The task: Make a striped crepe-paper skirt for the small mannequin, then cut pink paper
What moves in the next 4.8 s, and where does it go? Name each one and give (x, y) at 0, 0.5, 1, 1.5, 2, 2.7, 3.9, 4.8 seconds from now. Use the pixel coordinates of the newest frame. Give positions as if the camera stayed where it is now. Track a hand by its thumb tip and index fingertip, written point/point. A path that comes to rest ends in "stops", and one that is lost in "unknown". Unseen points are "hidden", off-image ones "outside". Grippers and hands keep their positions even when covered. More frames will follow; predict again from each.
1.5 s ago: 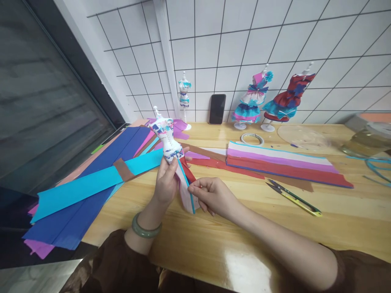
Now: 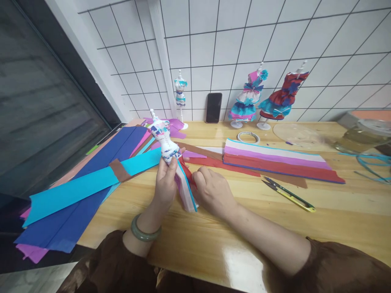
small mannequin with long striped paper skirt: (176, 163) (177, 163) (176, 165) (186, 170) (191, 173) (219, 147) (235, 133) (246, 153)
left hand: (176, 157)/(178, 147) (177, 158)/(178, 147) (174, 156)/(179, 149) (185, 160)/(193, 153) (188, 163)/(196, 158) (179, 164)/(186, 148) (189, 164)/(187, 169) (203, 181)/(206, 178)
right hand: (194, 180)/(197, 182) (197, 178)/(197, 183) (189, 187)/(189, 189) (193, 168)/(204, 174) (192, 170)/(205, 171) (222, 149)/(220, 152) (237, 137)/(235, 134) (239, 142)/(233, 151)

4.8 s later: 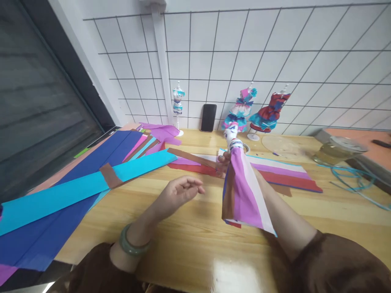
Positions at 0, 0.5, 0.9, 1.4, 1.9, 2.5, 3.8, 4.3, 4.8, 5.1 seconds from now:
small mannequin with long striped paper skirt: (238, 163) (211, 185) (196, 186) (183, 180) (181, 183) (186, 190) (207, 161) stops
left hand: (199, 189)/(202, 185) (191, 178)/(203, 181) (190, 176)/(194, 173) (184, 170)/(183, 166) (185, 171)/(182, 167) (191, 175)/(189, 175) (193, 182)/(190, 190) (192, 180)/(190, 187) (189, 179)/(193, 184) (188, 177)/(194, 179)
right hand: (233, 152)/(227, 161) (201, 182)/(199, 193) (191, 187)/(186, 190) (192, 185)/(186, 185) (186, 190)/(181, 192) (186, 188)/(183, 177) (213, 160)/(210, 158) (214, 159)/(212, 158) (215, 157)/(214, 157) (214, 156)/(213, 157)

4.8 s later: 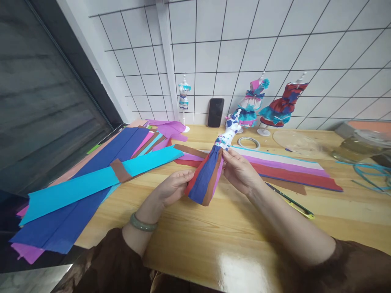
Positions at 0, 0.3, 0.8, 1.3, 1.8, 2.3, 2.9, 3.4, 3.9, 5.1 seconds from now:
small mannequin with long striped paper skirt: (216, 155) (216, 155) (224, 156) (227, 157) (217, 171) (218, 173) (206, 164) (200, 165) (198, 171) (197, 166)
black and yellow thread snips: (291, 201) (291, 201) (291, 201) (291, 201) (291, 201) (291, 201) (291, 201) (291, 201) (291, 201) (282, 193)
left hand: (196, 174)/(200, 179) (195, 172)/(201, 175) (195, 172)/(197, 171) (197, 174)/(199, 173) (196, 169)/(200, 171) (199, 178)/(200, 159) (199, 179)/(200, 160) (208, 180)/(197, 165) (202, 173)/(204, 170) (195, 175)/(196, 164)
right hand: (223, 152)/(222, 152) (222, 151)/(221, 152) (228, 149)/(223, 151) (225, 150)/(221, 153) (214, 168)/(208, 170) unknown

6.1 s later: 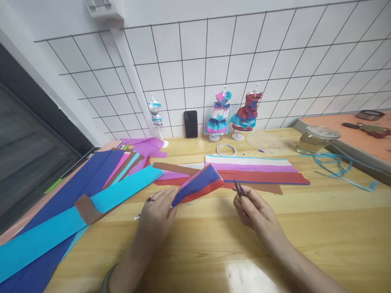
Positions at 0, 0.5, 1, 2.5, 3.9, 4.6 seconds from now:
small mannequin with long striped paper skirt: (182, 195) (185, 202) (183, 204) (183, 183) (192, 186) (195, 184)
black and yellow thread snips: (243, 198) (247, 195) (251, 193) (185, 175) (204, 184) (209, 184)
left hand: (171, 203)/(180, 190) (170, 204)/(184, 196) (170, 203)/(185, 198) (173, 203)/(174, 180) (185, 210)/(186, 187) (180, 212)/(188, 188)
right hand: (239, 197)/(234, 192) (238, 189)/(229, 190) (238, 189)/(244, 199) (190, 168)/(203, 168) (198, 176)/(204, 160) (200, 178)/(204, 164)

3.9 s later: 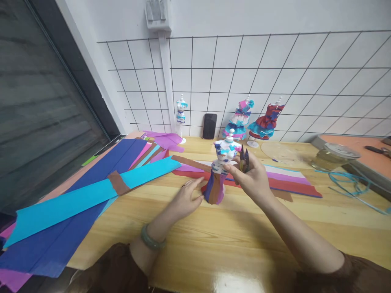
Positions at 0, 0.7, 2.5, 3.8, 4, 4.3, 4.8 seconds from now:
small mannequin with long striped paper skirt: (218, 173) (218, 172) (200, 179) (201, 179) stops
black and yellow thread snips: (244, 160) (244, 162) (235, 198) (245, 191) stops
left hand: (202, 196)/(204, 177) (197, 197)/(206, 179) (192, 184)/(194, 175) (193, 185)/(195, 178) stops
right hand: (224, 164)/(230, 154) (225, 167)/(228, 157) (221, 176)/(216, 179) (245, 180)/(236, 188) (245, 179)/(237, 188) stops

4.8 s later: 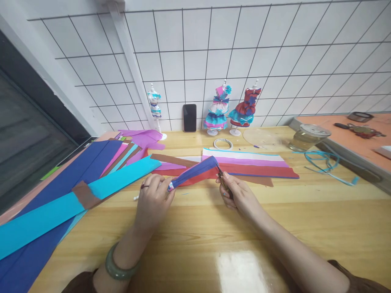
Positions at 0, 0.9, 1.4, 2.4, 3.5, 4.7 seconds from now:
small mannequin with long striped paper skirt: (181, 180) (181, 180) (176, 178) (192, 187) (184, 184) (183, 183)
black and yellow thread snips: (225, 184) (224, 182) (226, 182) (243, 172) (229, 171) (227, 173)
left hand: (172, 187)/(174, 180) (172, 187)/(173, 181) (169, 185)/(169, 178) (182, 195)/(174, 172) stops
right hand: (223, 173)/(219, 183) (223, 173)/(221, 184) (227, 172)/(220, 183) (231, 172)/(235, 167) (233, 170)/(230, 176) (231, 170)/(231, 179)

